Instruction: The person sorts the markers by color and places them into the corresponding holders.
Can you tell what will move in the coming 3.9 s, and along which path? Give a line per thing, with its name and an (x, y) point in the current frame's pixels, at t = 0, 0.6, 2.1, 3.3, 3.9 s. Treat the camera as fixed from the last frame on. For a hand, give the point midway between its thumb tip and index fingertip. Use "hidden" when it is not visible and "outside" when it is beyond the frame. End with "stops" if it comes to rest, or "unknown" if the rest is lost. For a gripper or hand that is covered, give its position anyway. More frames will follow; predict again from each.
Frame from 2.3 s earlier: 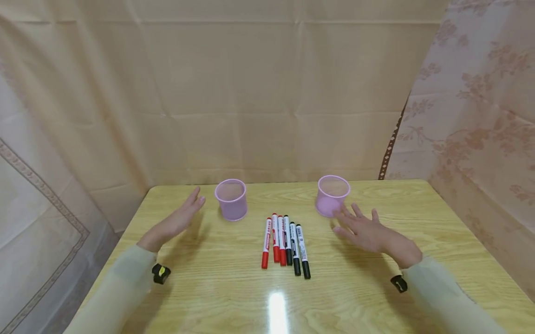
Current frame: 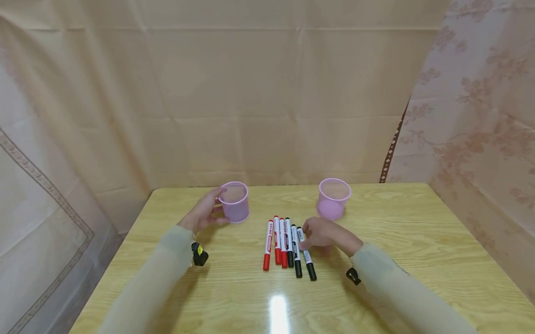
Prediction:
white marker with black cap: (306, 253) (311, 249) (313, 238) (292, 222) (273, 205)
right hand: (302, 240) (303, 236) (304, 222) (282, 207) (266, 189)

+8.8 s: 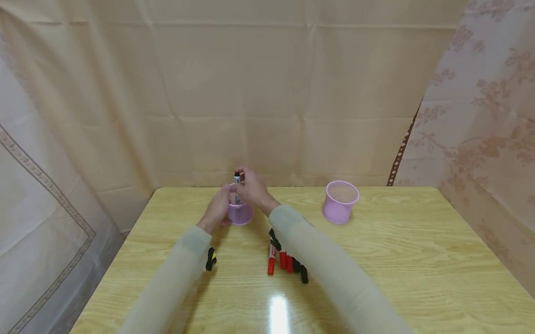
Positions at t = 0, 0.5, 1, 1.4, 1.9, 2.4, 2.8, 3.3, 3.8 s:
right hand: (236, 178) (234, 179) (234, 179) (234, 179) (234, 179) (236, 178) (239, 174) (248, 175) (272, 187)

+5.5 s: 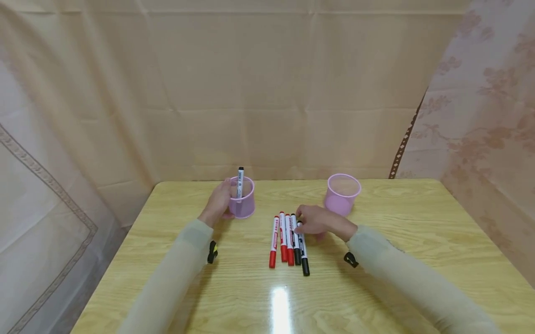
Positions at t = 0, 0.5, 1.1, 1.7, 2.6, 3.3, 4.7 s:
white marker with black cap: (303, 249) (304, 248) (304, 250) (306, 248) (318, 241) (318, 240) (294, 217)
right hand: (296, 225) (298, 228) (301, 234) (302, 232) (308, 231) (308, 230) (282, 203)

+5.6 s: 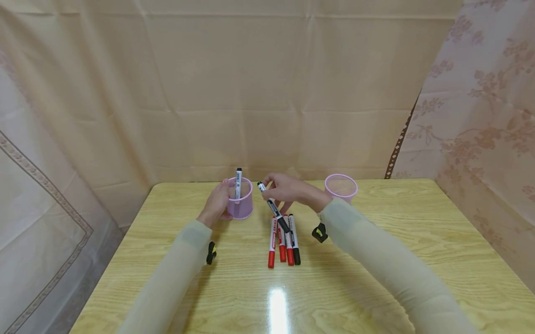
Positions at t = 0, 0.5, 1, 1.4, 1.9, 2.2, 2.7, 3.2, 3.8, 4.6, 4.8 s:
white marker with black cap: (274, 208) (268, 201) (262, 191) (253, 183) (249, 170) (249, 168) (243, 173) (240, 177) (238, 181) (237, 184) (236, 188)
right hand: (264, 193) (259, 185) (255, 174) (249, 165) (250, 153) (251, 151) (242, 157) (238, 165) (235, 171) (235, 172) (231, 175)

